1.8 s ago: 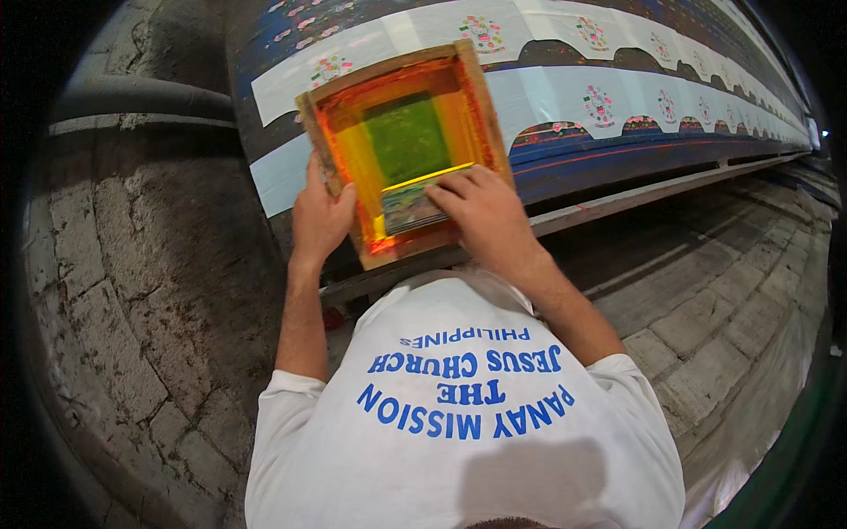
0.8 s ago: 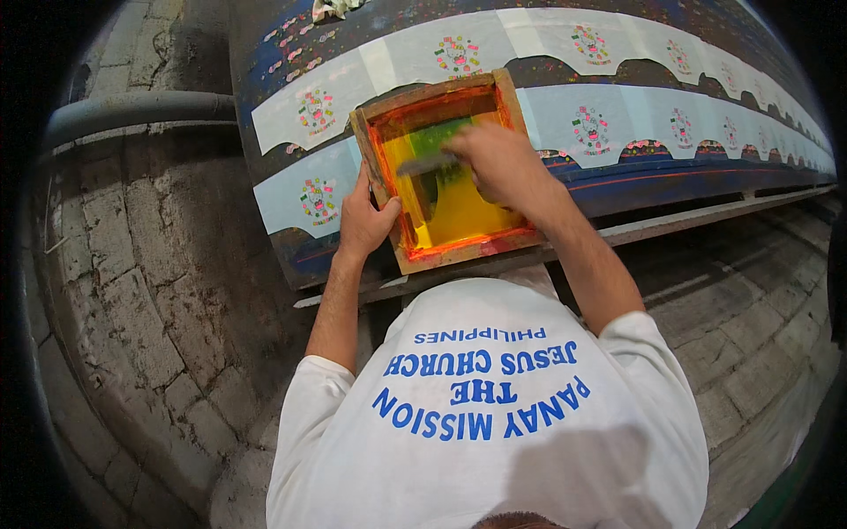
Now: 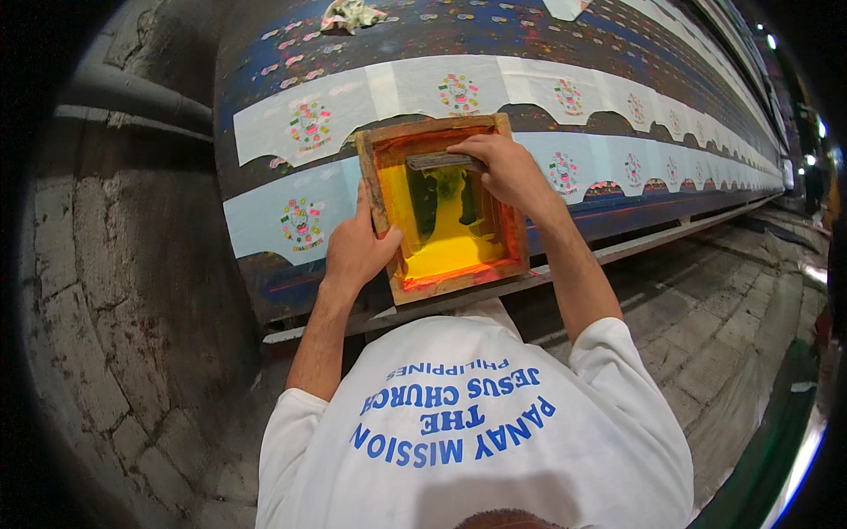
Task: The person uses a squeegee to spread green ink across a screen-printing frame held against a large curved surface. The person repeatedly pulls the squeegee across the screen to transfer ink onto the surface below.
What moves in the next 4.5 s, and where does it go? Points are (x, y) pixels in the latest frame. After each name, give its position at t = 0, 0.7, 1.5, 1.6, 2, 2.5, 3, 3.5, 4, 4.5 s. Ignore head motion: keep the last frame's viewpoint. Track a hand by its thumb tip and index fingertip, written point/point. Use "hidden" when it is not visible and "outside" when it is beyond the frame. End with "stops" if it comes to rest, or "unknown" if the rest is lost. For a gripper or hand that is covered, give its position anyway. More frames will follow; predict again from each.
wooden screen-printing frame: (443, 206) (476, 192) (550, 185) (550, 184) (543, 184) (554, 188) (550, 187) (582, 177) (618, 179) (609, 178)
ink-stained squeegee: (445, 161) (488, 238) (563, 223) (563, 223) (553, 156) (568, 215) (561, 200) (592, 215) (629, 211) (633, 214)
left hand: (392, 228)/(355, 183) (418, 222)/(381, 170) (504, 200)/(480, 154) (502, 202)/(476, 156) (507, 202)/(479, 154) (517, 204)/(484, 155) (514, 205)/(484, 156) (540, 195)/(515, 146) (583, 190)/(569, 151) (590, 188)/(571, 148)
right hand: (482, 173)/(454, 153) (512, 265)/(497, 229) (577, 244)/(569, 218) (578, 245)/(568, 219) (574, 166)/(559, 149) (594, 220)/(575, 204) (587, 215)/(570, 194) (607, 233)/(599, 211) (639, 227)/(634, 209) (647, 219)/(636, 206)

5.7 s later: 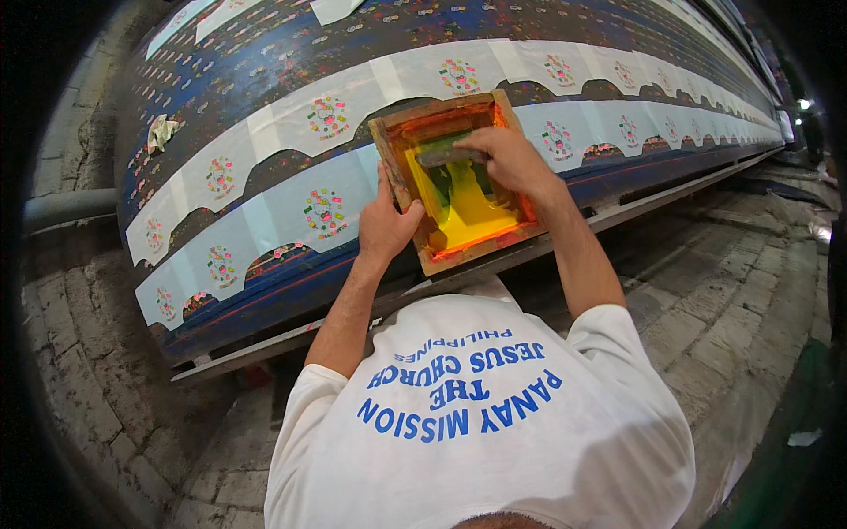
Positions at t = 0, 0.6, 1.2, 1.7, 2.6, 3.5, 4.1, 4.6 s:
wooden screen-printing frame: (458, 181) (466, 170) (552, 153) (538, 155) (555, 157) (561, 151) (621, 141) (605, 142)
ink-stained squeegee: (453, 155) (480, 210) (565, 187) (549, 142) (562, 127) (580, 185) (638, 171) (635, 159)
left hand: (417, 203)/(374, 163) (419, 198)/(378, 154) (508, 172)/(483, 133) (503, 172)/(476, 131) (522, 171)/(481, 132) (525, 171)/(485, 130) (592, 153)/(568, 117) (589, 154)/(569, 120)
right hand: (487, 158)/(460, 143) (510, 223)/(490, 203) (583, 202)/(571, 181) (573, 148)/(553, 135) (592, 131)/(568, 114) (602, 199)/(588, 178) (650, 183)/(642, 166) (648, 165)/(637, 151)

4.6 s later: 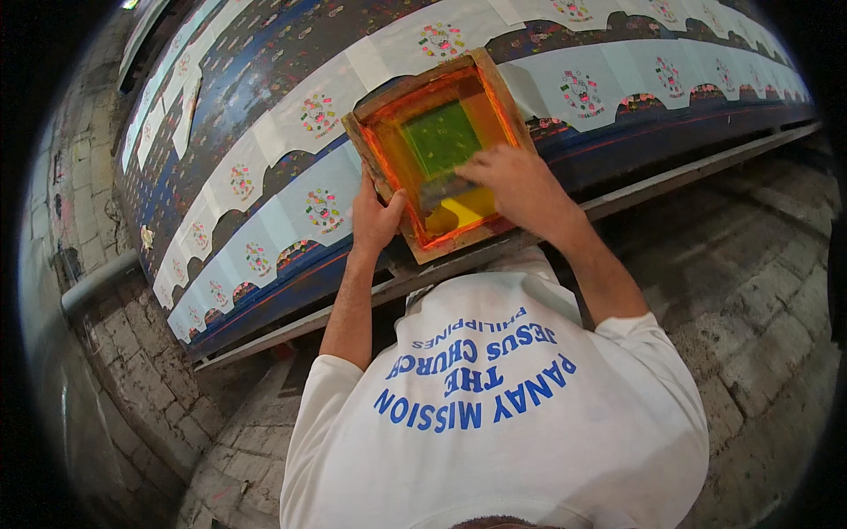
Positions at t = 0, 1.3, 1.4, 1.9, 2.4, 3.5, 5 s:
wooden screen-printing frame: (443, 155) (453, 157) (453, 157) (456, 147) (579, 106) (578, 112) (643, 89)
ink-stained squeegee: (454, 185) (453, 133) (463, 163) (481, 189) (604, 145) (592, 124) (664, 127)
left hand: (399, 190)/(369, 153) (398, 172)/(376, 154) (400, 173)/(377, 158) (412, 184)/(369, 149) (530, 134)/(487, 93) (541, 137)/(491, 96) (605, 114)/(565, 67)
right hand: (492, 185)/(463, 169) (491, 124)/(458, 115) (505, 163)/(473, 149) (521, 196)/(492, 177) (629, 158)/(612, 137) (621, 126)/(599, 115) (683, 141)/(671, 124)

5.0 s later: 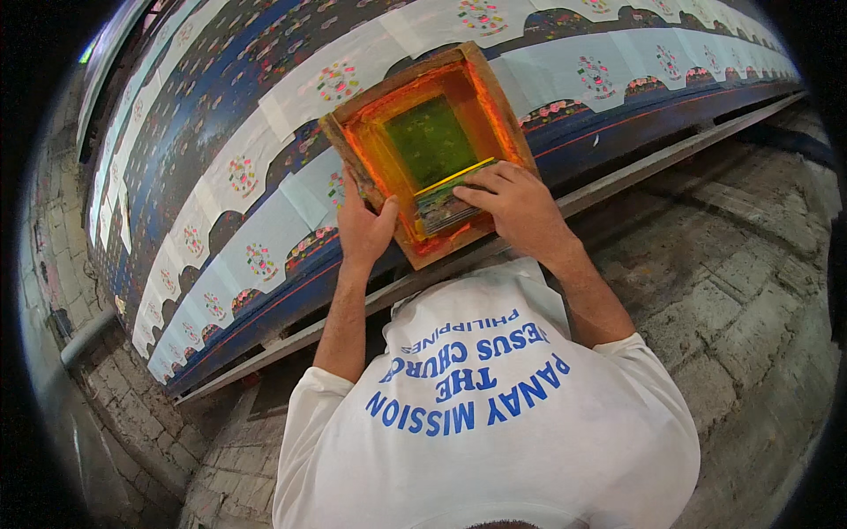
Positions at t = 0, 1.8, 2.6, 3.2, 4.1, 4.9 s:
wooden screen-printing frame: (431, 153) (481, 143) (541, 100) (588, 90) stops
ink-stained squeegee: (453, 197) (468, 102) (574, 142) (619, 126) stops
left hand: (390, 197)/(344, 160) (443, 177)/(391, 141) (496, 142)/(448, 98) (539, 119)/(508, 81) (551, 100)/(505, 80) (559, 110)/(507, 84)
right hand: (486, 204)/(463, 190) (500, 100)/(474, 93) (600, 158)/(580, 137) (635, 142)/(621, 127) (631, 130)/(612, 118) (642, 135)/(622, 121)

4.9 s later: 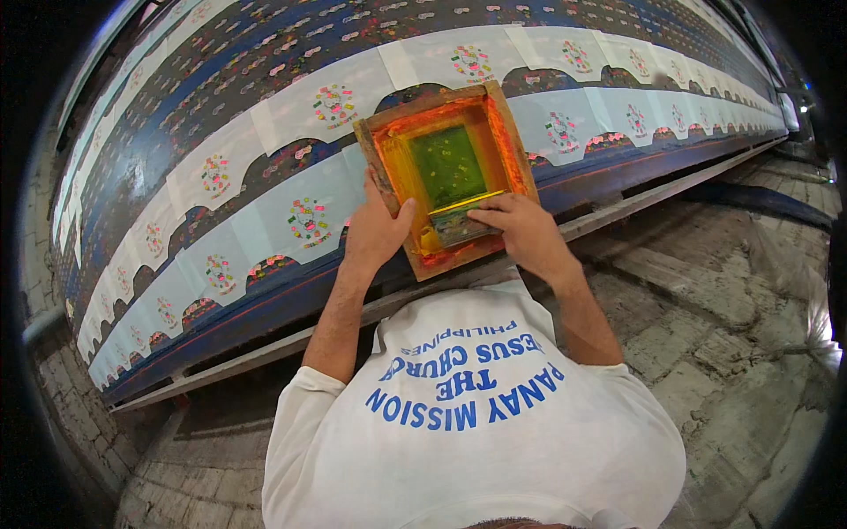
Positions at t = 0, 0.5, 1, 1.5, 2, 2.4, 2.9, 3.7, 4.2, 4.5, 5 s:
wooden screen-printing frame: (447, 179) (513, 149) (554, 143) (542, 144) (549, 145) (558, 147) (559, 146) (628, 129) (612, 129) (615, 131) (628, 132)
ink-stained squeegee: (467, 220) (534, 194) (579, 180) (541, 106) (566, 188) (558, 102) (579, 179) (646, 159) (630, 119) (625, 121) (630, 112)
left hand: (406, 201)/(361, 172) (465, 179)/(425, 135) (504, 164)/(476, 126) (510, 158)/(483, 123) (511, 144)/(478, 124) (516, 143)/(483, 126) (518, 162)/(476, 129) (597, 142)/(573, 104) (596, 142)/(574, 107) (599, 142)/(573, 106) (607, 142)/(573, 106)
right hand: (498, 225)/(474, 211) (560, 208)/(544, 190) (593, 194)/(582, 175) (561, 116)/(545, 104) (590, 187)/(569, 180) (581, 108)/(562, 95) (604, 188)/(587, 172) (656, 173)/(651, 155) (641, 122)/(632, 112) (638, 126)/(626, 117) (643, 116)/(632, 106)

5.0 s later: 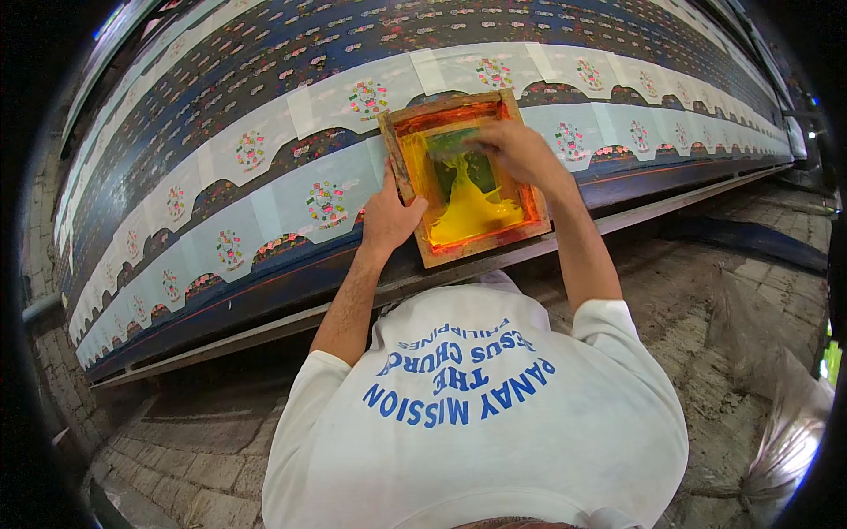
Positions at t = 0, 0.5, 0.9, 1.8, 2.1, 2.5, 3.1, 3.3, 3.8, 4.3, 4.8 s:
wooden screen-printing frame: (464, 177) (459, 176) (508, 159) (547, 154) (550, 155) (559, 158) (563, 154) (576, 149) (627, 145) (613, 146) (622, 148)
ink-stained squeegee: (463, 149) (478, 211) (528, 195) (559, 131) (556, 153) (566, 141) (582, 186) (598, 182) (648, 173) (626, 115) (642, 171)
left hand: (419, 198)/(381, 160) (416, 200)/(379, 161) (466, 186)/(430, 141) (513, 170)/(491, 130) (521, 172)/(490, 131) (528, 173)/(491, 133) (523, 173)/(488, 135) (539, 167)/(506, 130) (595, 158)/(572, 124) (596, 157)/(572, 121) (603, 161)/(575, 125)
right hand: (487, 151)/(467, 140) (507, 219)/(485, 202) (555, 212)/(537, 189) (577, 139)/(561, 123) (578, 156)/(558, 148) (593, 146)/(574, 132) (603, 198)/(587, 180) (617, 194)/(604, 176) (658, 185)/(651, 170) (640, 126)/(629, 114) (657, 171)/(644, 162)

